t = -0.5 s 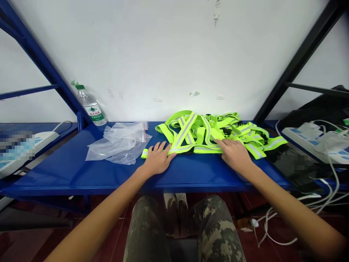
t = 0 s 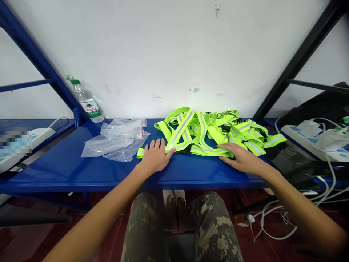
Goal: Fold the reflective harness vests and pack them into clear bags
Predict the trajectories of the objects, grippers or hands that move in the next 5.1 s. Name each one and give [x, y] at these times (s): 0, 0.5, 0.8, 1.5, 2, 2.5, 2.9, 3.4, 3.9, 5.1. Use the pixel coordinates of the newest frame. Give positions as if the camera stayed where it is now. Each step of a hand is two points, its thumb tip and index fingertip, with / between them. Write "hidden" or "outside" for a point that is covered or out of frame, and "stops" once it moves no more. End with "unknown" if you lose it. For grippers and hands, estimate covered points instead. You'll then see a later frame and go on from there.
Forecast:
neon reflective harness vest: [185, 134] [186, 134] [185, 134] [183, 134] [182, 132] [181, 133] [181, 134] [179, 135] [178, 134] [183, 129]
left hand: [175, 149]/[165, 139] [199, 154]/[200, 148] [199, 154]/[195, 153] [198, 151]/[196, 151] [196, 153]/[197, 143] [181, 151]/[185, 152] [184, 154]/[185, 155] [177, 157]/[175, 161] [176, 162]/[169, 158] [180, 152]/[189, 150]
right hand: [221, 157]/[216, 147] [225, 154]/[215, 148] [229, 146]/[231, 141] [206, 145]/[202, 132] [203, 148]/[195, 145] [202, 152]/[193, 151] [197, 155]/[193, 154] [186, 156]/[182, 153] [188, 154]/[184, 152] [189, 154]/[183, 153]

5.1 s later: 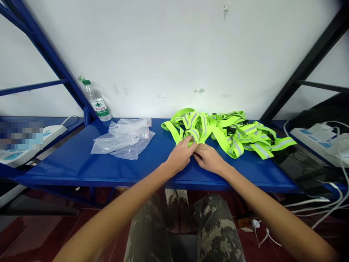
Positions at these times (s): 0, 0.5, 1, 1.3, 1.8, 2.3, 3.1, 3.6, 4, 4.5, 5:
neon reflective harness vest: [189, 129] [189, 130] [189, 131] [190, 131] [189, 133] [186, 134] [187, 135] stops
left hand: [185, 152]/[194, 150] [194, 153]/[197, 152] [188, 148]/[195, 139] [189, 151]/[195, 144] [192, 156]/[194, 147] [193, 161]/[191, 147] [185, 158]/[188, 148] [190, 160]/[195, 150] [192, 161]/[195, 153] [195, 162]/[197, 147] [194, 158]/[196, 151]
right hand: [194, 154]/[188, 153] [199, 144]/[195, 133] [202, 143]/[202, 141] [199, 149]/[197, 145] [198, 163]/[194, 150] [197, 160]/[191, 152] [197, 157]/[192, 146] [198, 158]/[194, 149] [195, 159]/[200, 139] [195, 160]/[194, 146] [197, 157]/[195, 150]

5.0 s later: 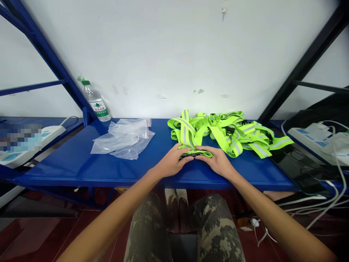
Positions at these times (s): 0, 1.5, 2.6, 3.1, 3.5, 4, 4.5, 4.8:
left hand: [193, 158]/[195, 150] [175, 146]/[178, 141] [190, 162]/[189, 150] [189, 157]/[187, 149] [187, 147]/[184, 141] [184, 141]/[177, 136] [183, 138]/[180, 135] [183, 138]/[179, 136]
right hand: [196, 156]/[194, 149] [193, 156]/[188, 147] [192, 160]/[190, 144] [197, 154]/[197, 146] [198, 146]/[197, 140] [200, 142]/[196, 138] [197, 144]/[193, 139] [194, 152]/[190, 142]

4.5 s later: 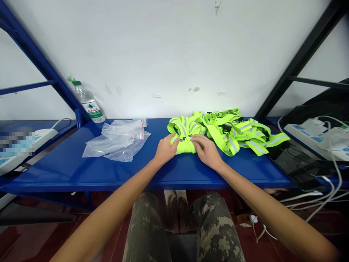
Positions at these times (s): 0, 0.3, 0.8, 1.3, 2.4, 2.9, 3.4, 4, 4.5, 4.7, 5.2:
neon reflective harness vest: [184, 138] [184, 138] [186, 138] [184, 146] [184, 140] [186, 138] [183, 141] [180, 137] stops
left hand: [179, 138]/[177, 135] [179, 138]/[175, 136] [183, 143]/[179, 137] [181, 137]/[176, 141] [186, 136]/[178, 130] [186, 130]/[181, 121] [187, 148]/[183, 132] [185, 143]/[178, 129] [179, 123]/[176, 133] [177, 121]/[176, 132] [175, 124]/[177, 132]
right hand: [194, 144]/[190, 139] [191, 152]/[186, 142] [192, 142]/[189, 141] [186, 153]/[185, 138] [190, 131]/[188, 133] [185, 145]/[186, 131] [184, 147]/[181, 135] [180, 139]/[179, 133] [175, 139]/[178, 127] [174, 141]/[177, 134] [176, 139]/[176, 134]

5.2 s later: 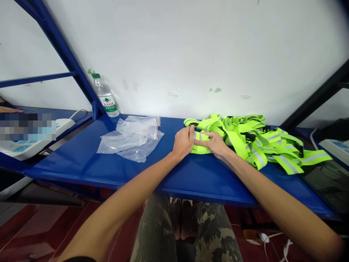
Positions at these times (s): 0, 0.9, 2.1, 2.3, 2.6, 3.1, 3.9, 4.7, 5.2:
neon reflective harness vest: [200, 142] [189, 140] [204, 136] [205, 136] [203, 136] [202, 136] [203, 133] [197, 134] [203, 132]
clear zip bag: [138, 128] [138, 128] [179, 117] [180, 117] [179, 116] [182, 118] [181, 122] [179, 124] [189, 116]
left hand: [194, 126]/[194, 134] [161, 130]/[165, 113] [190, 131]/[194, 128] [191, 132]/[195, 129] [193, 133]/[198, 129] [187, 133]/[190, 124] [192, 137]/[196, 125] [190, 132]/[194, 127] [194, 135]/[196, 132]
right hand: [194, 143]/[192, 137] [186, 140]/[187, 133] [200, 133]/[203, 128] [199, 132]/[203, 128] [197, 134]/[198, 129] [196, 133]/[199, 128] [198, 131]/[202, 126] [193, 135]/[193, 130] [200, 128]/[205, 127]

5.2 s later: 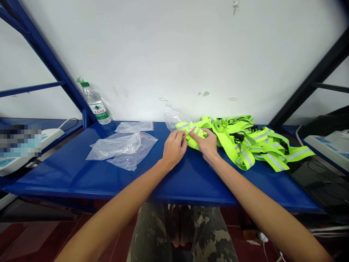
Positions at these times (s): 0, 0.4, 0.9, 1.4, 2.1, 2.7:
neon reflective harness vest: [194, 135] [192, 135] [196, 135] [194, 134] [187, 135] [185, 135]
clear zip bag: [177, 122] [175, 123] [182, 119] [180, 122] [176, 129] [174, 129]
right hand: [190, 132]/[196, 130] [189, 134]/[194, 132] [195, 129]/[199, 129] [195, 132]/[199, 129] [191, 141]/[190, 135] [187, 143]/[188, 135]

